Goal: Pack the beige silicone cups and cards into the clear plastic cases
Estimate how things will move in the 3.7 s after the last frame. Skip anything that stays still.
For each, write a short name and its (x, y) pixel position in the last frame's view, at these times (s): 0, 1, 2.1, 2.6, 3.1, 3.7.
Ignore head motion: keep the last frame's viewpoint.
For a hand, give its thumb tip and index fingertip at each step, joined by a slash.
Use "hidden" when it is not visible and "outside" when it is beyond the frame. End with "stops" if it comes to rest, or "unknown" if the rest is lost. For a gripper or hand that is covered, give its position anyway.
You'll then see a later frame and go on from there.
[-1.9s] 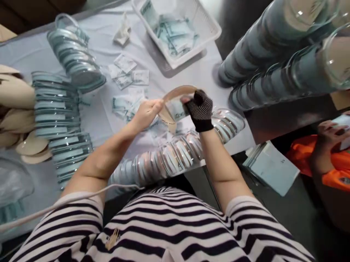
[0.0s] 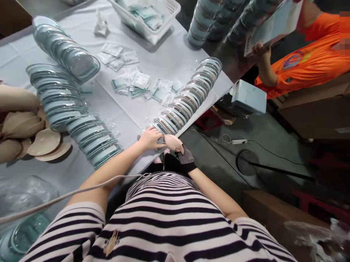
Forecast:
beige silicone cup pair: (46, 143) (46, 143) hidden hidden (143, 97) (149, 86)
small printed card packet: hidden hidden hidden hidden (144, 75) (162, 74)
right hand: (174, 147)/(175, 139) (165, 137)/(164, 141) (154, 146)/(157, 148) (125, 140)/(124, 125) (157, 84)/(155, 83) (166, 68)/(161, 62)

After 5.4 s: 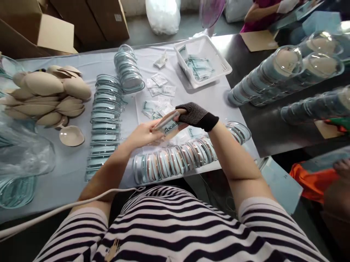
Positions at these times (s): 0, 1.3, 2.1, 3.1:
stack of filled clear plastic cases: (230, 136) (230, 136) (230, 136) (219, 141)
left hand: (152, 124)/(151, 119) (138, 188)/(140, 179) (139, 182)/(144, 162) (183, 168)/(190, 151)

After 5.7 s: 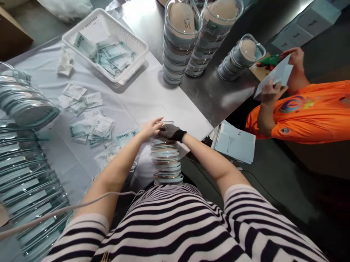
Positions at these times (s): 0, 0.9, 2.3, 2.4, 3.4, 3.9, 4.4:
left hand: (162, 124)/(163, 119) (165, 133)/(164, 122) (165, 133)/(164, 120) (166, 136)/(164, 122) (166, 139)/(164, 122) stops
right hand: (157, 132)/(158, 132) (175, 137)/(178, 141) (171, 142)/(171, 144) (178, 152)/(176, 151) unknown

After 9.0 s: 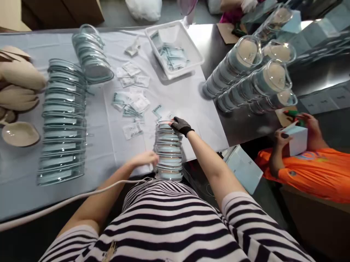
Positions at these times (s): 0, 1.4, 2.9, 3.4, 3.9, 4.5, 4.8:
stack of filled clear plastic cases: (168, 150) (174, 144) (175, 144) (174, 144) (174, 144) (174, 142) (173, 145)
left hand: (162, 154)/(161, 159) (178, 122)/(176, 124) (179, 129)/(178, 121) (178, 125)/(177, 123) (179, 129)/(180, 118) stops
right hand: (168, 122)/(170, 121) (176, 123)/(177, 124) (185, 141)/(181, 140) unknown

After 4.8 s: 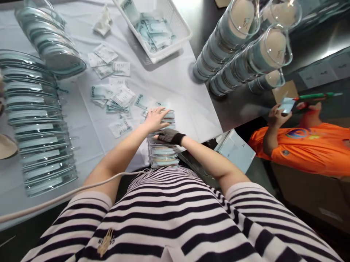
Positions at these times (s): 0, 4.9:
left hand: (168, 124)/(169, 110) (197, 118)/(198, 111)

